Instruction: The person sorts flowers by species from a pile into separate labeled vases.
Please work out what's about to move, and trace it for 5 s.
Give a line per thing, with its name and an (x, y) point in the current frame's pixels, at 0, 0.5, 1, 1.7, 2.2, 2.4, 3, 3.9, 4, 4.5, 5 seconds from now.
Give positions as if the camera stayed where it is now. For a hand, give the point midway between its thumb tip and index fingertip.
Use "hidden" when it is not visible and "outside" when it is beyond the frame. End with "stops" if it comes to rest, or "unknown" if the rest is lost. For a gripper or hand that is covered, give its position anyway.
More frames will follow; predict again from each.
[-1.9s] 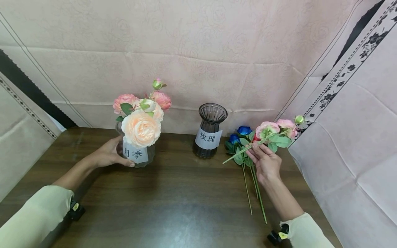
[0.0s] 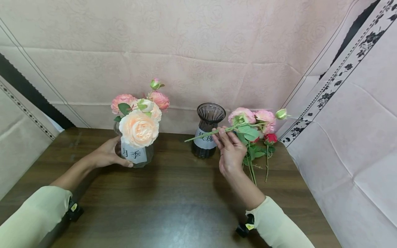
pink rose sprig with bud: (245, 121) (237, 121) (230, 119) (217, 112) (205, 109) (199, 111) (200, 107) (193, 107) (190, 107) (172, 108) (167, 106)
right hand: (219, 128) (211, 128) (203, 125) (188, 118) (175, 116) (169, 117) (171, 114) (167, 115) (164, 116) (150, 124) (147, 129)

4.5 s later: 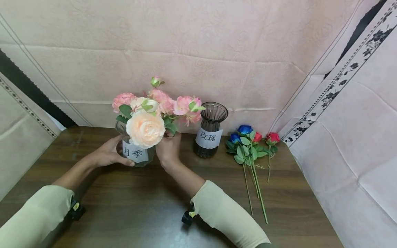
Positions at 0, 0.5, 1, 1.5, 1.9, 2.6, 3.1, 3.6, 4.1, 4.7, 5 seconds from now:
left hand: (134, 149) (134, 150) (134, 151) (134, 150) (129, 144) (119, 143) (133, 153) (158, 157) (176, 151) (184, 147) (190, 144)
right hand: (152, 123) (148, 128) (154, 141) (168, 143) (183, 142) (205, 138) (217, 136) (226, 136) (235, 139) (243, 145) (250, 148)

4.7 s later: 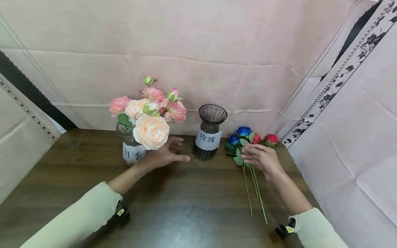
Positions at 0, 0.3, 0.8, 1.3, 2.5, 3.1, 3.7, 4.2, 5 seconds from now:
blue rose: (244, 132) (244, 132) (244, 132) (244, 132) (248, 132) (263, 120) (283, 112) (291, 107) (310, 95)
left hand: (184, 148) (190, 146) (198, 143) (203, 143) (206, 141) stops
right hand: (242, 146) (249, 149) (254, 159) (250, 170) (242, 170) (243, 159) (247, 143) (249, 131) (255, 111)

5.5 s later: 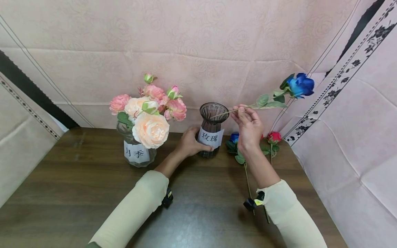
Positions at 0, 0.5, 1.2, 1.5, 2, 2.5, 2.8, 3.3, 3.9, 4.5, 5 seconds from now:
blue rose: (300, 86) (276, 91) (267, 90) (238, 97) (230, 104) stops
right hand: (239, 106) (222, 110) (224, 119) (227, 124) (234, 127) (244, 135) (248, 142) (248, 155) (246, 168) (244, 178) (244, 181)

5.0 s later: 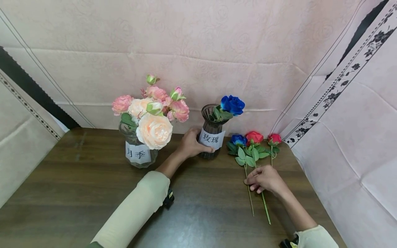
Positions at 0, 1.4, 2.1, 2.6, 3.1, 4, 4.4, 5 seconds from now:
blue rose: (239, 141) (239, 131) (261, 121) (282, 115) (299, 111) (312, 103) (313, 100) (297, 87)
right hand: (245, 182) (238, 171) (240, 159) (249, 148) (255, 137) (259, 116) (253, 112) (236, 113)

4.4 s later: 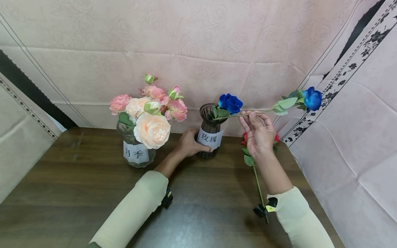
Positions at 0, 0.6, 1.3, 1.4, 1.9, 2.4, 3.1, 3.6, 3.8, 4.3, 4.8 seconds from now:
blue rose: (311, 99) (294, 87) (269, 101) (266, 99) (258, 99) stops
right hand: (251, 111) (234, 113) (228, 117) (227, 118) (229, 128) (238, 136) (252, 143) (258, 149) (262, 151) (265, 161) (261, 173)

